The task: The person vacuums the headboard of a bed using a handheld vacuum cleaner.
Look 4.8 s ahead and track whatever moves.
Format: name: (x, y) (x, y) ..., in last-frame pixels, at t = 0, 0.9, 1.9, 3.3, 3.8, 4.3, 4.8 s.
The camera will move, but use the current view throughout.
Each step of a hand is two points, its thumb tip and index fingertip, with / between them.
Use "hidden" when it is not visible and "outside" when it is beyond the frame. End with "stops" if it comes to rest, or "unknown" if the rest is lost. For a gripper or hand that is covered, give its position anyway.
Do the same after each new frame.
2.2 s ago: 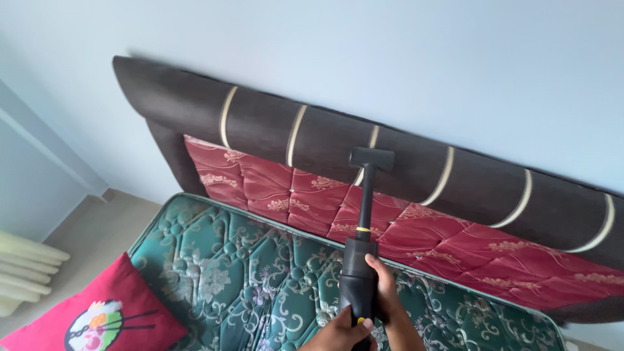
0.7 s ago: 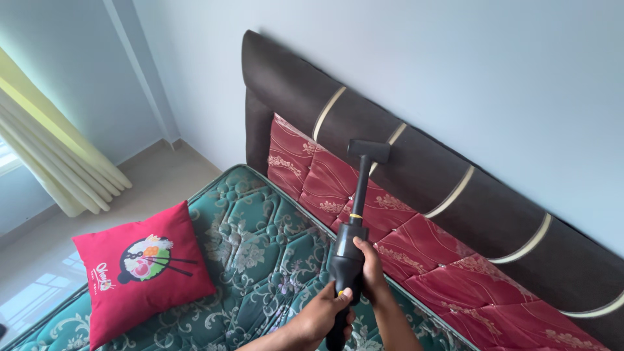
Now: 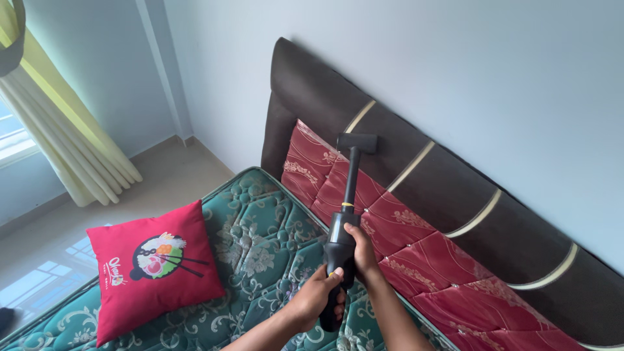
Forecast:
black handheld vacuum cleaner: (344, 230) (326, 192) (307, 171) (298, 143) (302, 155) (302, 145) (333, 177)
left hand: (341, 271)/(341, 277) (323, 228)/(325, 235) (293, 204)/(295, 214) (291, 170)/(291, 180) (296, 190)/(299, 198) (289, 179)/(303, 178) (322, 212)/(332, 216)
right hand: (349, 224)/(337, 232) (330, 188)/(318, 195) (307, 166)/(300, 172) (302, 138)/(293, 148) (310, 151)/(297, 161) (310, 138)/(295, 150) (345, 167)/(326, 177)

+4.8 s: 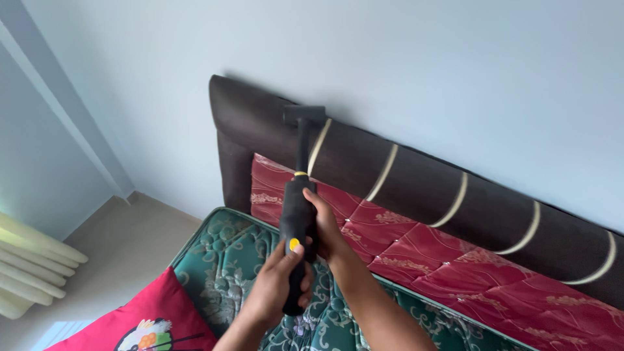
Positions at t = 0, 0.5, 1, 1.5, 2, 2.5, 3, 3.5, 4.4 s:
black handheld vacuum cleaner: (298, 202) (339, 211) (379, 214) (410, 227) (440, 234) (466, 244) (482, 252) (514, 268) (515, 290)
left hand: (298, 246)/(310, 243) (349, 256)/(357, 255) (391, 254)/(399, 256) (431, 268)/(430, 273) (460, 276)/(462, 283) (492, 286)/(490, 292) (513, 298)/(507, 301) (550, 318)/(540, 320) (554, 347)/(543, 346)
right hand: (307, 188)/(291, 202) (352, 200)/(326, 217) (394, 209)/(358, 215) (425, 218)/(385, 226) (455, 228)/(414, 228) (483, 238)/(437, 241) (501, 249)/(447, 250) (537, 266)/(481, 262) (536, 287)/(489, 272)

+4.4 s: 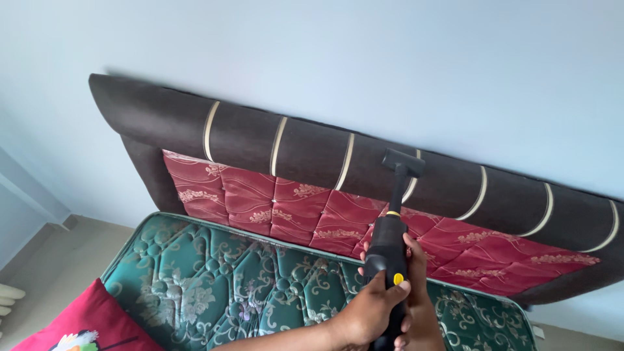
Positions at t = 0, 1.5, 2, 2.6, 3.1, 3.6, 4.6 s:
black handheld vacuum cleaner: (388, 239) (294, 223) (266, 219) (223, 214) (193, 204) (173, 198) (133, 196)
left hand: (408, 281)/(406, 282) (304, 266)/(314, 266) (274, 262)/(286, 261) (228, 256)/(244, 251) (196, 244)/(213, 241) (175, 238)/(192, 235) (133, 236)/(154, 230)
right hand: (408, 233)/(375, 228) (308, 211)/(287, 224) (280, 206)/(261, 224) (234, 199)/(218, 225) (204, 192)/(190, 203) (182, 184)/(170, 208) (140, 182)/(136, 208)

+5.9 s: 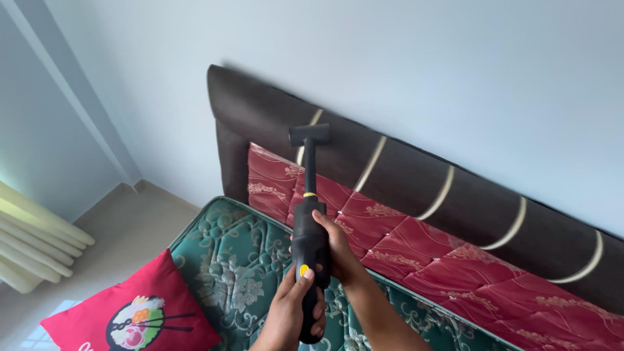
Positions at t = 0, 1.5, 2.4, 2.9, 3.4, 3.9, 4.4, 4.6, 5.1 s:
black handheld vacuum cleaner: (309, 222) (454, 297) (482, 302) (469, 298) (479, 308) (436, 297) (366, 254) (343, 246) (293, 226)
left hand: (309, 271)/(319, 268) outside/(435, 346) outside outside outside outside/(435, 346) (366, 306)/(369, 306) (342, 295)/(349, 295) (293, 270)/(303, 271)
right hand: (318, 210)/(298, 227) (484, 292)/(447, 288) (498, 297)/(464, 293) (488, 292)/(453, 291) (500, 300)/(462, 296) (443, 287)/(417, 291) (369, 245)/(353, 254) (346, 237)/(333, 246) (294, 217)/(285, 222)

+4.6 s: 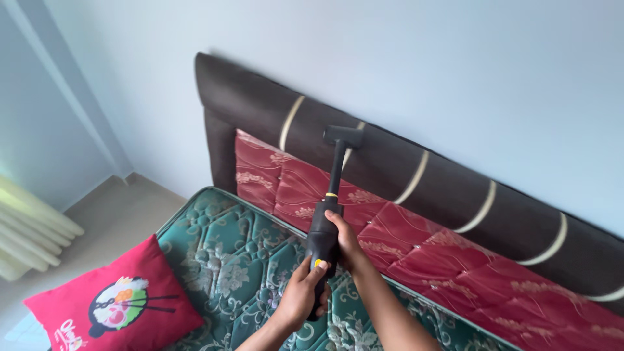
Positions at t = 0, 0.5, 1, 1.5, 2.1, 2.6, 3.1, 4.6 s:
black handheld vacuum cleaner: (327, 219) (280, 200) (247, 183) (229, 187) (250, 204) (249, 179) (240, 168) (233, 173)
left hand: (323, 262)/(330, 264) (278, 239)/(287, 242) (243, 219)/(254, 224) (235, 220)/(245, 223) (247, 246)/(261, 250) (243, 212)/(257, 218) (234, 202)/(249, 207) (233, 208)/(246, 212)
right hand: (329, 212)/(318, 222) (281, 193)/(272, 198) (246, 174)/(243, 187) (229, 179)/(228, 192) (248, 197)/(244, 209) (247, 171)/(247, 184) (235, 161)/(235, 174) (235, 164)/(232, 179)

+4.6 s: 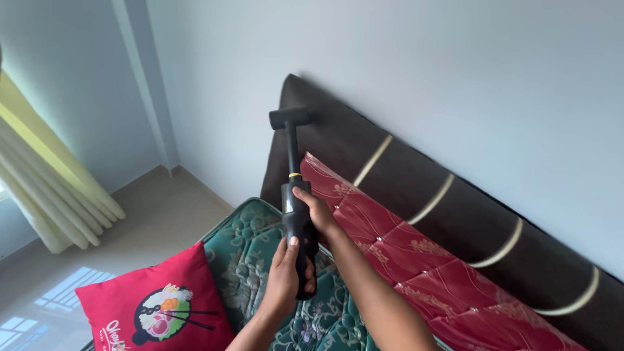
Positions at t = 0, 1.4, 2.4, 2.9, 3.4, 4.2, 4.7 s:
black handheld vacuum cleaner: (295, 200) (413, 302) outside outside outside outside outside
left hand: (293, 239)/(304, 244) (395, 348)/outside outside outside outside outside outside
right hand: (297, 189)/(290, 204) (418, 292)/(403, 294) outside outside outside outside outside

